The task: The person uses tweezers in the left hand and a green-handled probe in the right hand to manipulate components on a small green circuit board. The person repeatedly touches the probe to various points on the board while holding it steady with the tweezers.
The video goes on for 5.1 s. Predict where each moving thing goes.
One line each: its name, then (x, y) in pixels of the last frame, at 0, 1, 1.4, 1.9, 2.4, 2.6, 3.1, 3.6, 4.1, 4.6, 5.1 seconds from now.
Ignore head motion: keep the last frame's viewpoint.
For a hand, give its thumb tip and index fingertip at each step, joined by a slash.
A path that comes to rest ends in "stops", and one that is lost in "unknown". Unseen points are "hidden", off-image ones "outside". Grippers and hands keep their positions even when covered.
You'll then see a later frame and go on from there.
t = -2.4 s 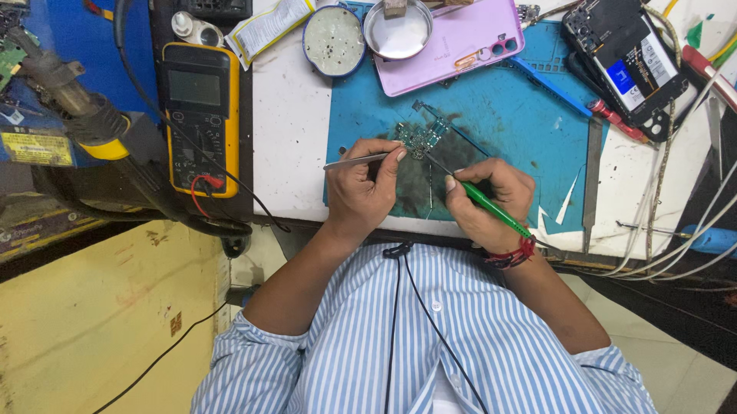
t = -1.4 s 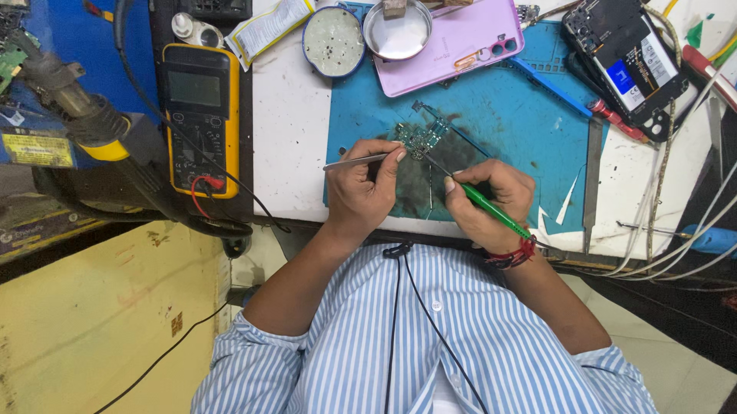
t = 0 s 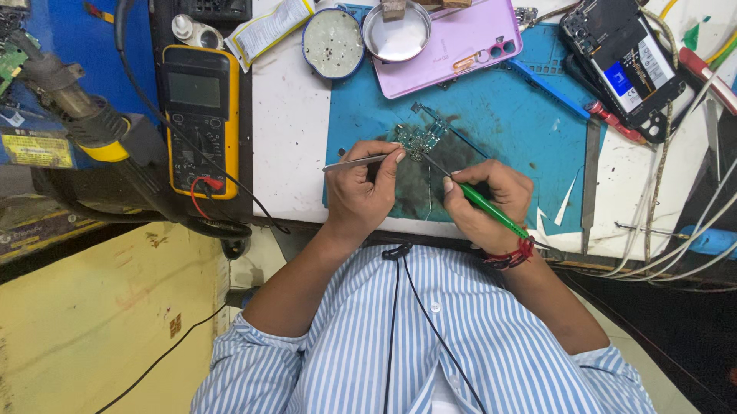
metal tweezers: (363, 161) (363, 159) (361, 159) (361, 158) (336, 162) (330, 160) (330, 163) (331, 165) (336, 166) (370, 164) (373, 164)
green-handled soldering probe: (476, 199) (476, 199) (487, 198) (455, 170) (450, 170) (461, 170) (448, 179) (442, 188) (443, 194) (486, 204) (484, 203)
small green circuit board: (420, 138) (420, 138) (420, 138) (414, 138) (412, 144) (415, 143) (421, 151) (415, 163) (407, 158) (416, 161) (416, 161)
left hand: (400, 153)/(395, 148) (400, 153)/(393, 150) (396, 154)/(391, 151) (395, 152)/(390, 149) (376, 151)/(374, 147) (363, 151)/(359, 144) (362, 153)/(358, 147) (361, 155)/(358, 146) (367, 157)/(363, 149) (408, 160)/(402, 156) (410, 159)/(404, 158)
right hand: (451, 179)/(459, 177) (450, 181)/(460, 180) (455, 169)/(466, 147) (431, 161)/(443, 117) (431, 167)/(433, 128) (425, 170)/(444, 132) (436, 172)/(438, 137) (417, 193)/(428, 152) (428, 181)/(429, 155) (468, 188)/(476, 181) (462, 185)/(473, 187)

